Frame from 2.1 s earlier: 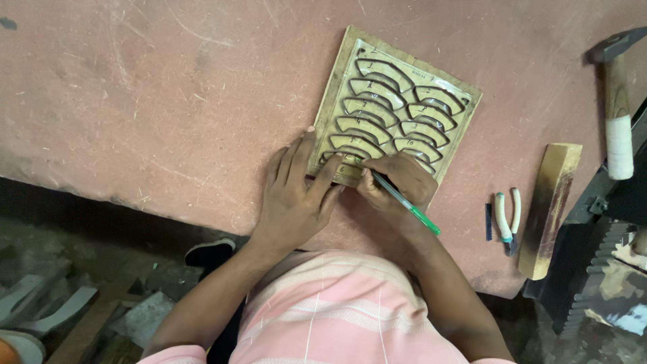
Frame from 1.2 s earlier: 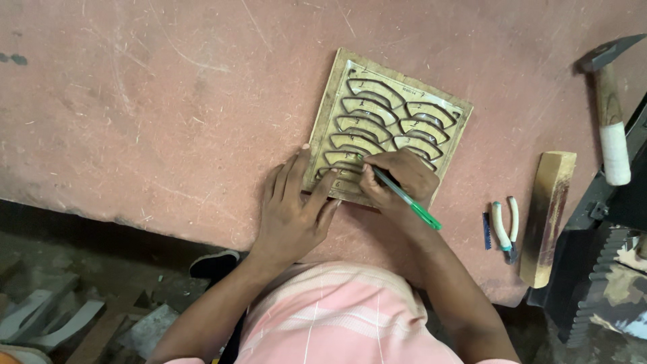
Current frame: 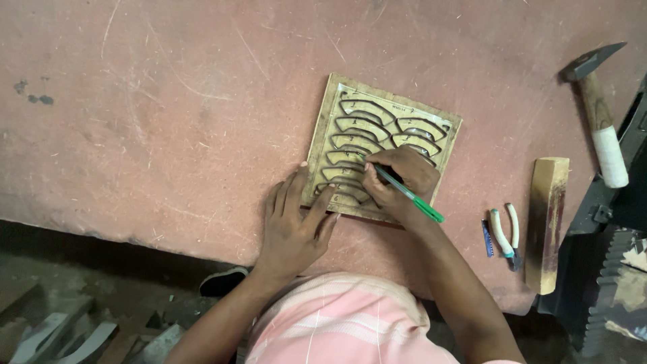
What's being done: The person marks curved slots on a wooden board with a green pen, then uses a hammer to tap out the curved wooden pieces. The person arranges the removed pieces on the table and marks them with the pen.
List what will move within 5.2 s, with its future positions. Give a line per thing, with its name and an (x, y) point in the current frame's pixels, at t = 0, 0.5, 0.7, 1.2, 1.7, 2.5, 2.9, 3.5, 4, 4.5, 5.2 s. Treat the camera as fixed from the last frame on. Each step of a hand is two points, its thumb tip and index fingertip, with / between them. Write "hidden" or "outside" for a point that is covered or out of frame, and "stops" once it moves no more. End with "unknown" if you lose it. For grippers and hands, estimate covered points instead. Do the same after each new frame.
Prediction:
green pen: (407, 193) (404, 193) (404, 193) (416, 188) (407, 173) (405, 176) (425, 159) (412, 157) (410, 157) (411, 153) (419, 139)
right hand: (368, 163)/(370, 156) (361, 162)/(365, 157) (360, 163)/(365, 160) (369, 154)/(371, 150) (368, 145)/(371, 139) (368, 146)/(372, 141) (384, 128)/(384, 121) (372, 128)/(377, 121) (371, 129)/(375, 123) (371, 132)/(374, 123) (381, 111)/(384, 103)

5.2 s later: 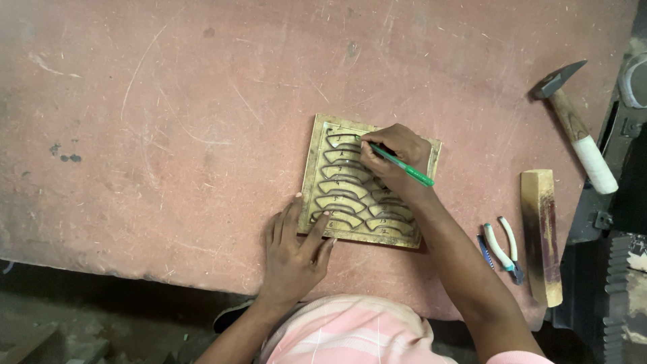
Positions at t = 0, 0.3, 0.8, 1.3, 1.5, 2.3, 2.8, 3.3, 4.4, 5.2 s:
wooden board with curved slots: (369, 181) (369, 181) (369, 181) (368, 181) (343, 196) (336, 200) stops
green pen: (401, 165) (402, 164) (424, 164) (485, 197) (455, 216) (419, 212) (421, 211) (421, 209) (415, 224) (417, 224)
left hand: (330, 243)/(326, 214) (330, 244)/(327, 214) (330, 244)/(327, 215) (318, 232)/(322, 215) (283, 234)/(291, 222) (288, 255)/(285, 231) stops
right hand: (364, 143)/(366, 136) (364, 144)/(365, 138) (384, 137)/(379, 135) (448, 173)/(445, 164) (419, 187)/(417, 179) (389, 182)/(393, 174) (388, 180)/(392, 175) (388, 181)/(393, 174) (381, 195)/(387, 188) (380, 197)/(385, 190)

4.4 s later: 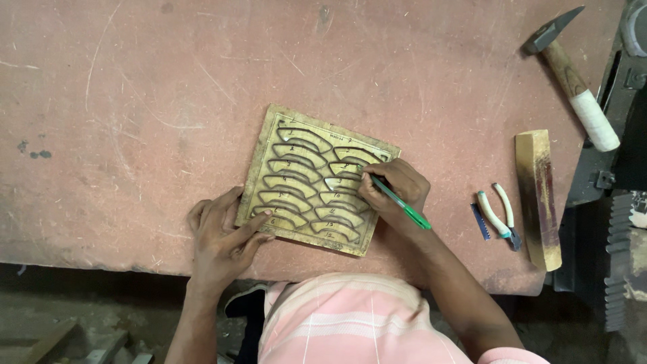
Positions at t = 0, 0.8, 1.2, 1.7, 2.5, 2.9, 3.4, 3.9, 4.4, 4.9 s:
green pen: (400, 202) (402, 202) (412, 199) (415, 196) (406, 199) (407, 197) (432, 197) (403, 214) stops
right hand: (364, 173)/(369, 166) (363, 175)/(367, 167) (371, 169)/(372, 163) (378, 168)/(378, 160) (368, 170)/(371, 163) (367, 172)/(370, 165) (384, 168)/(384, 165) (366, 183)/(368, 177) stops

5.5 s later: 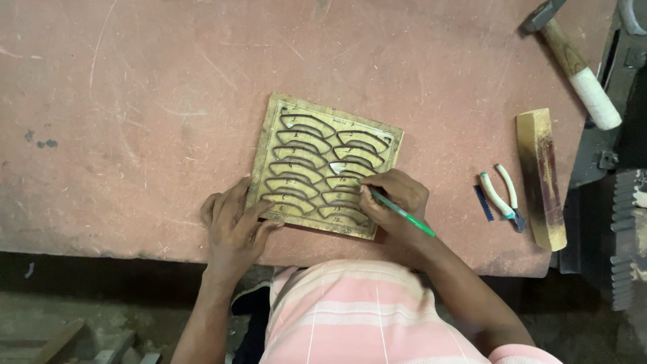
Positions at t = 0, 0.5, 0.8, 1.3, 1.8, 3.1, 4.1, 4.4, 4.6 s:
green pen: (402, 212) (400, 215) (401, 213) (402, 211) (412, 191) (408, 227) (398, 227) (408, 228) (405, 240)
right hand: (362, 184)/(365, 178) (360, 186)/(363, 180) (359, 186)/(362, 180) (359, 188)/(364, 179) (370, 179)/(367, 171) (367, 203)/(367, 196) (357, 201)/(361, 195) (363, 202)/(366, 196) (363, 215)/(363, 208)

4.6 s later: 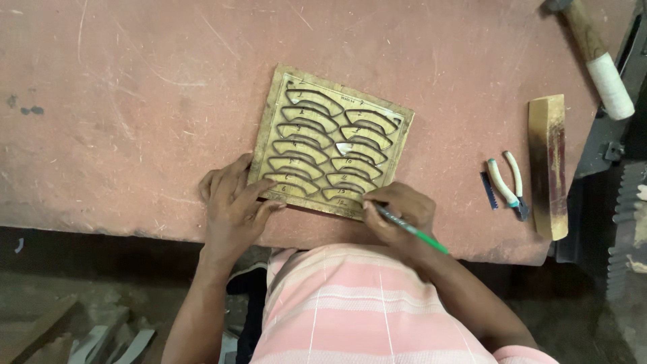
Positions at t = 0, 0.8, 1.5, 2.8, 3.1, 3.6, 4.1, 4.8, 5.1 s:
green pen: (409, 229) (394, 228) (396, 228) (396, 227) (394, 226) (392, 225) (395, 225) (459, 223) (445, 233)
right hand: (366, 201)/(367, 194) (355, 200)/(359, 195) (354, 199)/(358, 194) (357, 200)/(359, 191) (356, 199)/(358, 189) (354, 199)/(357, 189) (354, 197)/(358, 190) (430, 193)/(429, 185) (441, 207)/(444, 195)

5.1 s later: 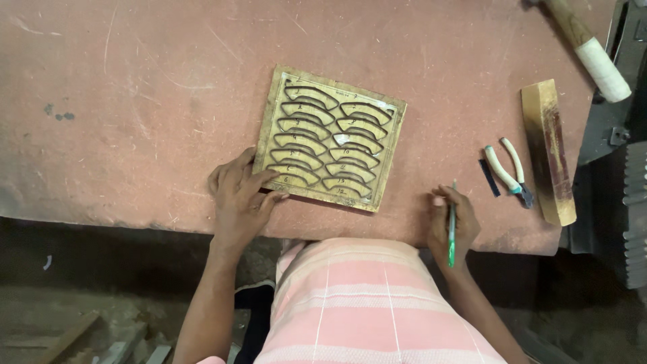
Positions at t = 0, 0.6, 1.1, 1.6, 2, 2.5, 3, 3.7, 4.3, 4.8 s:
wooden board with curved slots: (330, 140) (330, 140) (330, 140) (330, 140) (334, 138) (368, 178) (410, 213) (370, 207) (379, 183) (376, 165)
green pen: (452, 226) (458, 228) (462, 235) (464, 248) (522, 285) (533, 204) (537, 174) stops
hammer with white-wrapped handle: (583, 39) (583, 39) (583, 39) (583, 39) (583, 39) (583, 39) (606, 216) (622, 215) (556, 253) (554, 260)
left hand: (285, 196)/(273, 175) (287, 194)/(274, 168) (287, 193)/(274, 168) (286, 192)/(273, 167) (287, 191)/(273, 170) (351, 230)/(331, 217) (375, 260)/(362, 231) (351, 253)/(348, 240) (362, 242)/(352, 216) (379, 244)/(361, 205)
right hand: (442, 197)/(444, 185) (432, 193)/(439, 181) (432, 193)/(438, 183) (431, 194)/(439, 181) (468, 198)/(486, 172) (512, 115)/(512, 100) (590, 217)/(609, 225) outside/(618, 251) (541, 266)/(544, 278) (546, 278)/(545, 289)

